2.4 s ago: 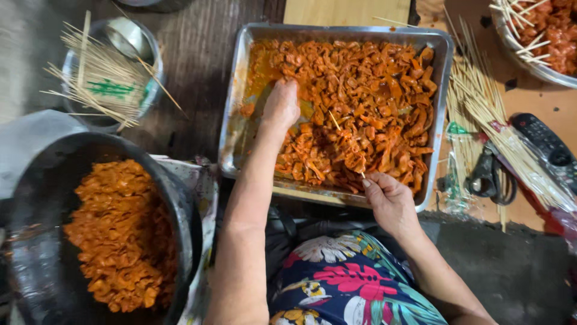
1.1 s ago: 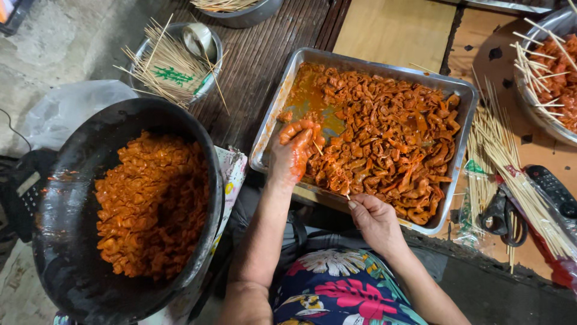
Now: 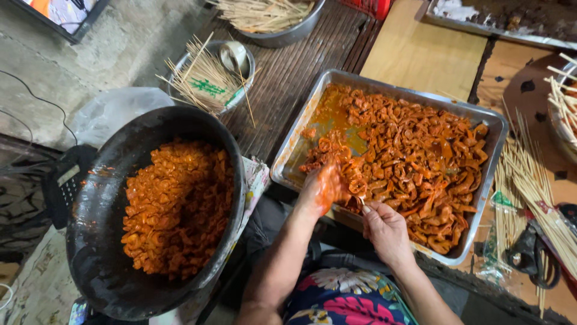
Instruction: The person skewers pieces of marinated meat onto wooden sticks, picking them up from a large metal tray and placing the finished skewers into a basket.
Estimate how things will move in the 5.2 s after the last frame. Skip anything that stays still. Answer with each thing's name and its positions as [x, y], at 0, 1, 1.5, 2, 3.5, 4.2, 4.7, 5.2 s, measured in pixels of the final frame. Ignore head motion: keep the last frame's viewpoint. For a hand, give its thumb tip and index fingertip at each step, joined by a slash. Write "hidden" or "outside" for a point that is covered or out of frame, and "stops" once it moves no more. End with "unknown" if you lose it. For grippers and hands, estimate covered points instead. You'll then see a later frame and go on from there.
wooden skewer with marinated meat: [352, 181] [342, 188] [340, 185] [339, 186] [349, 186] [493, 154] outside outside
left hand: [332, 163]/[342, 167] [321, 147]/[320, 138] [319, 155]/[325, 143] [313, 160]/[322, 145] [347, 168]/[347, 167] [356, 175]/[352, 160] [343, 180]/[340, 166] [346, 177]/[342, 165]
right hand: [367, 207]/[360, 209] [358, 216]/[352, 219] [358, 217]/[353, 216] [358, 221]/[356, 216] [358, 211]/[352, 217] [487, 224]/[476, 223] outside outside

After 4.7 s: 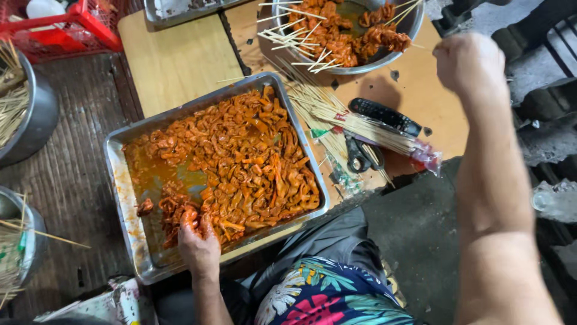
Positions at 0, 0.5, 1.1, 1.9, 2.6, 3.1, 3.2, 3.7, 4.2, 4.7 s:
wooden skewer with marinated meat: hidden hidden hidden hidden [293, 232] [298, 218] [292, 215] [248, 215] [251, 210] [243, 216]
left hand: [205, 219]/[191, 212] [204, 217]/[191, 211] [207, 213]/[195, 209] [206, 218]/[191, 212] [195, 205]/[191, 198] [224, 171]/[228, 158] [219, 172]/[218, 160] [208, 197]/[208, 183] [169, 206]/[154, 190] [161, 203]/[151, 192]
right hand: [439, 52]/[439, 54] [444, 18]/[443, 11] [323, 120]/[328, 119] [305, 110]/[309, 114] [293, 179]/[285, 173] [304, 231]/[297, 230] [300, 229]/[292, 227] [264, 227]/[258, 227] [268, 222]/[263, 223] [262, 230]/[259, 230]

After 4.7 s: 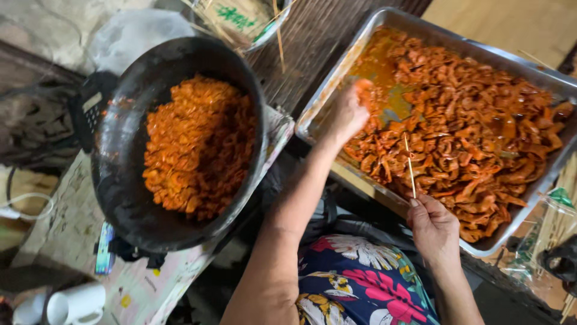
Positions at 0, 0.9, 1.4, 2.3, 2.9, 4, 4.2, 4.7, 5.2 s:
wooden skewer with marinated meat: [411, 176] [384, 176] [381, 176] [387, 168] [383, 169] [384, 179] [397, 175] [509, 202] [469, 191]
strip of marinated meat: [364, 90] [368, 130] [369, 132] [386, 132] [376, 136] [378, 144] [398, 156] [503, 225] [468, 215]
strip of marinated meat: hidden hidden hidden hidden hidden hidden hidden [474, 185] [457, 158]
left hand: [362, 101]/[366, 87] [367, 125]/[371, 120] [368, 129]/[372, 118] [376, 117]/[383, 110] [367, 122]/[376, 114] [368, 141]/[388, 132] [391, 157]/[409, 145] [479, 185]/[469, 178] [453, 160]/[462, 152]
right hand: [414, 202]/[407, 199] [390, 195]/[382, 192] [385, 182]/[375, 184] [388, 186]/[383, 184] [387, 191]/[381, 186] [393, 209]/[386, 202] [403, 207]/[398, 200] [497, 247]/[485, 241] [465, 238]/[456, 231]

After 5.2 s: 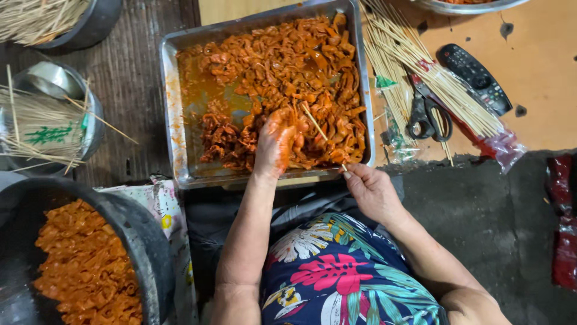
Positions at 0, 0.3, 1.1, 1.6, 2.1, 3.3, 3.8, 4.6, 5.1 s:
wooden skewer with marinated meat: [325, 138] [310, 146] [301, 153] [287, 169] [283, 162] [266, 160] [250, 163] [250, 158] [250, 164]
strip of marinated meat: [338, 156] [327, 163] [319, 167] [306, 181] [299, 173] [283, 171] hidden hidden hidden
strip of marinated meat: [296, 121] [281, 127] [266, 133] [258, 163] [288, 168] hidden hidden hidden hidden
left hand: [293, 125]/[295, 113] [278, 120]/[281, 116] [262, 126]/[267, 119] [254, 149]/[261, 143] [234, 140]/[236, 133] [216, 134]/[216, 124] [211, 147]/[209, 134] [215, 151]/[231, 146] [199, 143]/[196, 129]
right hand: [347, 176]/[340, 174] [338, 181]/[331, 179] [332, 184]/[326, 181] [318, 195]/[310, 193] [311, 189]/[306, 186] [297, 183]/[290, 185] [280, 187]/[273, 192] [273, 178]/[267, 182] [275, 186]/[268, 187]

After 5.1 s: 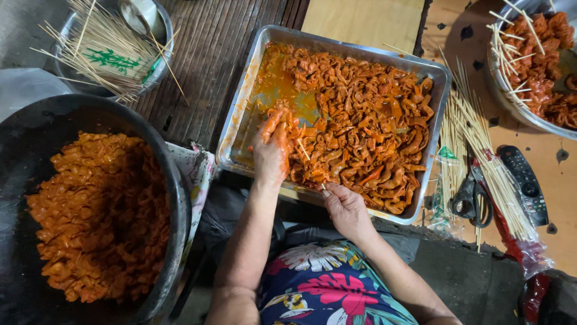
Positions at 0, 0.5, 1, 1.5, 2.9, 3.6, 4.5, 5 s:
wooden skewer with marinated meat: [311, 163] [309, 164] [313, 158] [423, 164] [349, 166] [356, 162] [323, 161] [324, 156]
strip of marinated meat: hidden hidden hidden hidden [300, 127] [320, 117] [315, 132] [313, 140]
left hand: [282, 124]/[284, 111] [291, 137]/[294, 118] [307, 156]/[312, 141] [375, 132]/[373, 127] [301, 134]/[306, 120] [317, 106]/[318, 99] [308, 126]/[306, 119] [301, 136]/[307, 145]
right hand: [326, 193]/[318, 191] [326, 191]/[318, 188] [332, 190]/[321, 190] [426, 207]/[415, 205] [371, 206]/[362, 203] [374, 204]/[364, 200] [338, 192]/[328, 195] [337, 185]/[328, 187]

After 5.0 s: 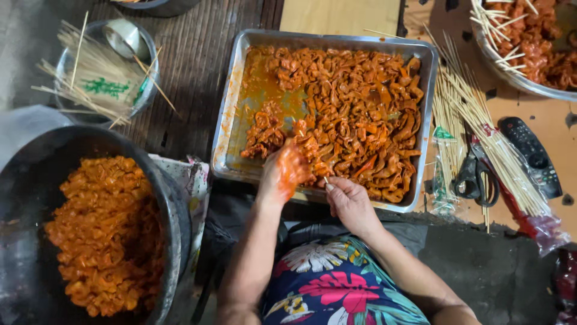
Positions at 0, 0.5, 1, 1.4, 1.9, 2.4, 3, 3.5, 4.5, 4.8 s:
wooden skewer with marinated meat: [313, 157] [307, 162] [307, 167] [310, 167] [309, 168] [310, 171] [303, 159] [302, 163] [303, 158] [332, 134]
strip of marinated meat: [300, 143] [293, 138] [292, 140] [295, 142] [286, 145] [290, 147] hidden hidden hidden hidden
left hand: [287, 140]/[295, 147] [279, 127]/[281, 122] [282, 130]/[281, 118] [282, 136]/[284, 126] [278, 146]/[283, 131] [283, 153]/[291, 137] [261, 143]/[258, 133] [286, 134]/[292, 136] [303, 141]/[304, 149] [320, 147]/[313, 126]
right hand: [329, 185]/[321, 187] [329, 194]/[320, 193] [329, 199]/[320, 198] [330, 197]/[322, 195] [334, 200]/[326, 199] [337, 203]/[328, 202] [327, 192]/[318, 195] [322, 194]/[313, 195] [320, 190]/[311, 187] [364, 190]/[360, 187]

